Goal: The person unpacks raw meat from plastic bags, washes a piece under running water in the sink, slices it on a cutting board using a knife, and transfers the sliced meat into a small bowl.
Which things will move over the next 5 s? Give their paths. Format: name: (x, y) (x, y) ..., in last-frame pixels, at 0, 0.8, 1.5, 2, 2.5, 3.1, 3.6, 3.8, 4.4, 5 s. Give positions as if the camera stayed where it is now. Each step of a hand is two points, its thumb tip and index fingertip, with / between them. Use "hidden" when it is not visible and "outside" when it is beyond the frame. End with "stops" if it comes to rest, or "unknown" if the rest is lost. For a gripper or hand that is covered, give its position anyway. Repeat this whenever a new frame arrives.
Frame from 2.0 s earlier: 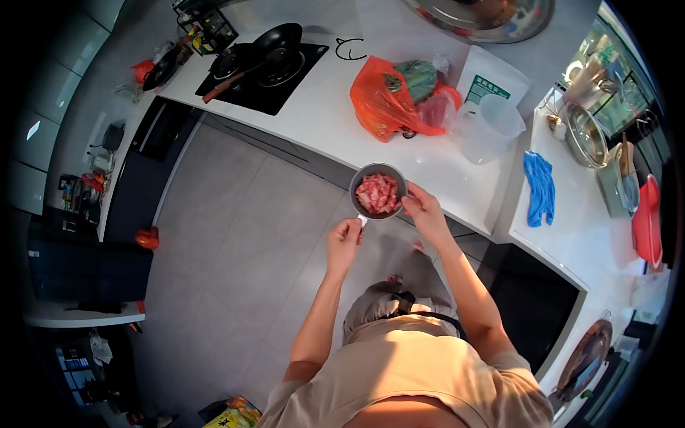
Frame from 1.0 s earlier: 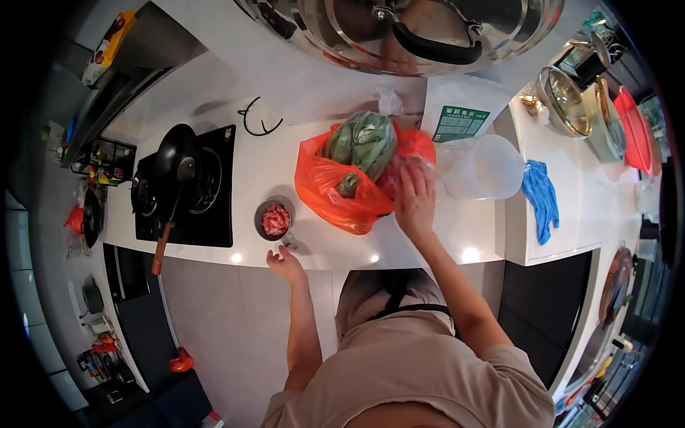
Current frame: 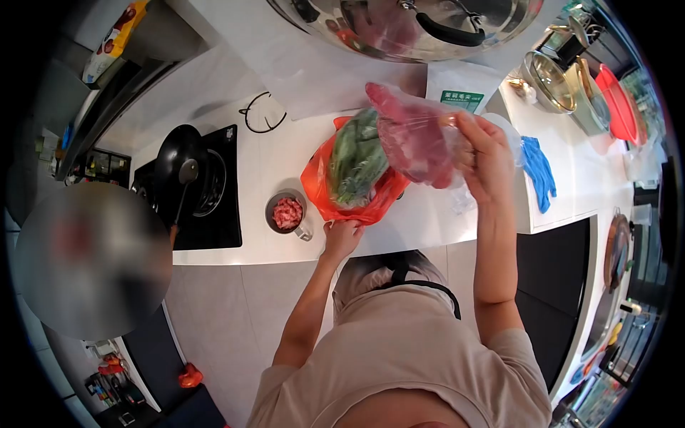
red plastic grocery bag with greens: (351, 174) (387, 179) stops
clear plastic bag of raw meat: (415, 137) (564, 253) (616, 201) (594, 177) (602, 178) (599, 173) (598, 177) (599, 175) (596, 178) (588, 174)
left hand: (363, 227)/(360, 226) (550, 236)/(553, 231) (605, 193)/(610, 183) (589, 164)/(588, 148) (599, 173)/(598, 173) (599, 160)/(594, 160) (602, 174)/(602, 168) (596, 162)/(598, 157) (584, 173)/(588, 159) (589, 179)/(586, 156)
right hand: (460, 114)/(444, 121) (583, 267)/(582, 257) (628, 211)/(631, 199) (597, 193)/(599, 187) (614, 179)/(614, 176) (598, 180)/(598, 182) (604, 175)/(604, 176) (608, 178)/(608, 178) (612, 187)/(614, 182) (587, 173)/(588, 169)

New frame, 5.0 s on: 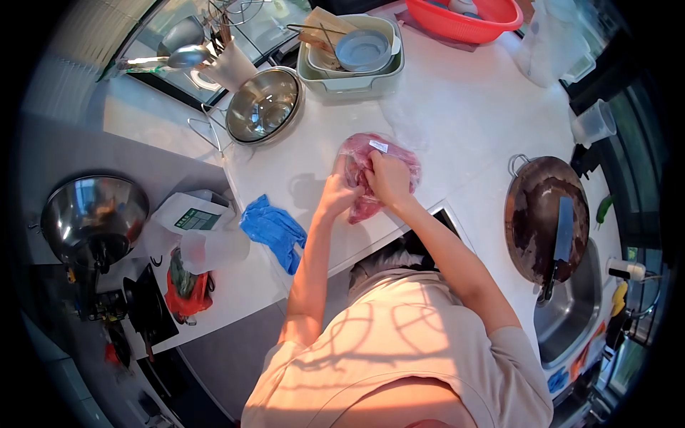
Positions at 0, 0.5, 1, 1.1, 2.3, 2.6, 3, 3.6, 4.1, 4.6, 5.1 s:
clear plastic bag of raw meat: (375, 171) (380, 168) (415, 149) (417, 152) (429, 166) (429, 166) (429, 166) (429, 166) (429, 166) (429, 166) (438, 161)
cleaver with black handle: (563, 235) (563, 235) (563, 235) (563, 235) (567, 232) (578, 242) (537, 248) (534, 236) (532, 244) (535, 246) (554, 245)
piece of raw pink meat: hidden (389, 185) (486, 161) (492, 162) (542, 243) (547, 244) stops
thick chunk of raw red meat: hidden hidden hidden hidden hidden hidden hidden hidden (523, 235) (438, 184) hidden
left hand: (362, 186)/(352, 152) (368, 169)/(354, 142) (408, 176)/(405, 166) (405, 176)/(404, 164) (518, 222)/(517, 212) (524, 241)/(522, 217) (524, 236)/(520, 220) (524, 238)/(524, 229) (522, 236)/(523, 226) (441, 182)/(440, 172) (433, 159)/(432, 135)
right hand: (367, 173)/(372, 163) (410, 189)/(413, 179) (506, 166)/(508, 152) (519, 171)/(519, 155) (555, 267)/(571, 249) (563, 275)/(574, 261) (531, 286)/(536, 281) (528, 275)/(533, 270) (529, 278)/(534, 271) (536, 274)/(539, 277) (554, 276)/(557, 271)

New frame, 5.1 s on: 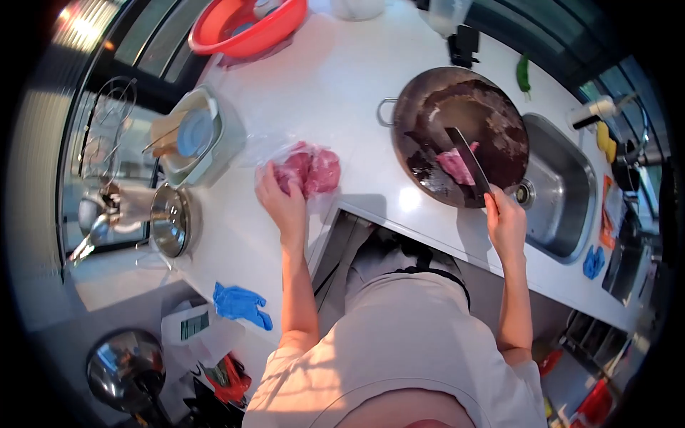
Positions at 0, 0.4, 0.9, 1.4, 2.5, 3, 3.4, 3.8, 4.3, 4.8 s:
cleaver with black handle: (470, 163) (503, 143) stops
piece of raw pink meat: (456, 165) (456, 165) (470, 172) (559, 187) (551, 173) (556, 181) (555, 167) (544, 176) (546, 181) (547, 171)
left hand: (288, 181)/(270, 165) (442, 179)/(437, 157) (461, 178)/(456, 169) (556, 195)/(553, 186) (554, 176)/(555, 167) (546, 152)/(546, 165) (550, 163)/(553, 161) (544, 162)/(550, 162) (546, 168)/(551, 168) (541, 162)/(545, 161)
right hand: (487, 196)/(488, 188) (506, 176)/(514, 161) (556, 164)/(561, 157) (584, 114)/(578, 120) (554, 149)/(545, 153) (563, 181)/(562, 180) (557, 185)/(556, 177) (546, 152)/(539, 160) (553, 162)/(551, 166) (586, 123)/(587, 117)

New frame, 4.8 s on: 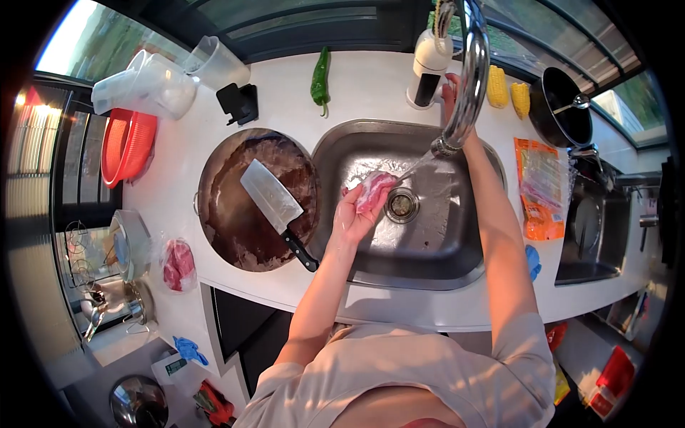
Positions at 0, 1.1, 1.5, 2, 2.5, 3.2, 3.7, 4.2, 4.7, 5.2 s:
cleaver with black handle: (274, 200) (274, 200) (267, 194) (342, 225) (291, 178) (258, 222) (238, 185) (239, 187) (286, 244) (319, 231)
piece of raw pink meat: (374, 190) (375, 236) (272, 205) (246, 208) (256, 206) (264, 208) (265, 201) (270, 201) (270, 201) (283, 209)
left hand: (357, 185)/(374, 177) (367, 238)/(367, 231) (257, 219)/(261, 200) (229, 232)/(229, 219) (247, 211)/(240, 196) (244, 216)/(237, 207) (248, 214)/(243, 208) (251, 219)/(246, 213) (211, 202)/(204, 195) (268, 214)/(266, 205)
right hand: (442, 86)/(445, 76) (416, 204)/(418, 197) (289, 266)/(289, 241) (317, 241)/(328, 223) (292, 232)/(298, 212) (267, 272)/(268, 254) (242, 228)/(247, 221) (250, 234)/(252, 226) (302, 293)/(307, 283) (315, 278)/(318, 262)

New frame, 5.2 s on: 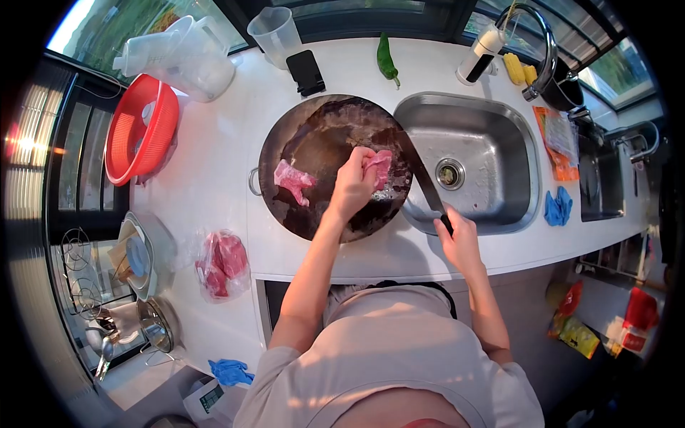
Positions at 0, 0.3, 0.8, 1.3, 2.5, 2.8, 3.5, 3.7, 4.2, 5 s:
cleaver with black handle: (424, 180) (383, 166) (368, 182) (339, 163) (355, 167) (376, 173) (368, 177) (360, 171) (385, 168) (361, 174)
piece of raw pink meat: (378, 167) (352, 176) (360, 169) (358, 166) (349, 170) (346, 170) (351, 172) stops
left hand: (375, 166)/(373, 157) (339, 177)/(334, 162) (357, 184)/(365, 172) (355, 185)/(366, 171) (355, 185)/(362, 171) stops
right hand: (437, 221)/(438, 203) (419, 213)/(417, 191) (393, 218)/(398, 196) (367, 195)/(373, 174) (385, 195)/(391, 183) (407, 204)/(408, 188) (398, 208)/(401, 190) (389, 203)/(395, 188) (417, 197)/(419, 195) (394, 204)/(398, 193)

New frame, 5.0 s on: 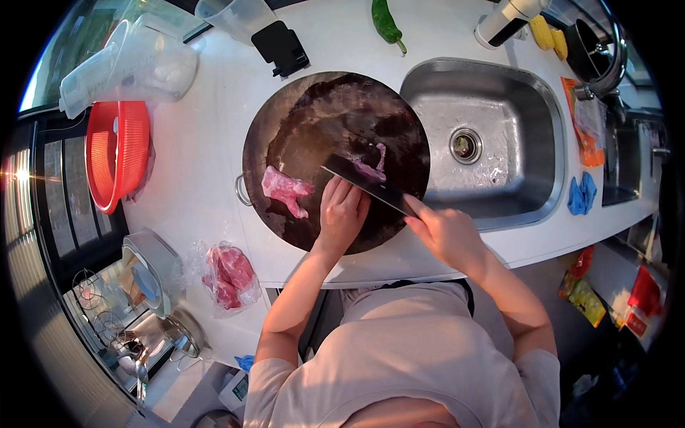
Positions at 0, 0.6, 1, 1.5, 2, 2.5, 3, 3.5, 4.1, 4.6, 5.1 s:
cleaver with black handle: (366, 183) (388, 178) (380, 194) (365, 183) (359, 179) (381, 195) (364, 183) (361, 174) (370, 193) (382, 193) (388, 189)
right hand: (409, 222)/(413, 203) (428, 210)/(431, 205) (422, 236)/(426, 210) (406, 220)/(409, 199) (401, 215)/(411, 207) (423, 236)/(424, 214) (403, 222)/(408, 201) (405, 204)/(414, 209) (414, 230)/(417, 207) (419, 234)/(425, 211) (434, 216)/(443, 217)

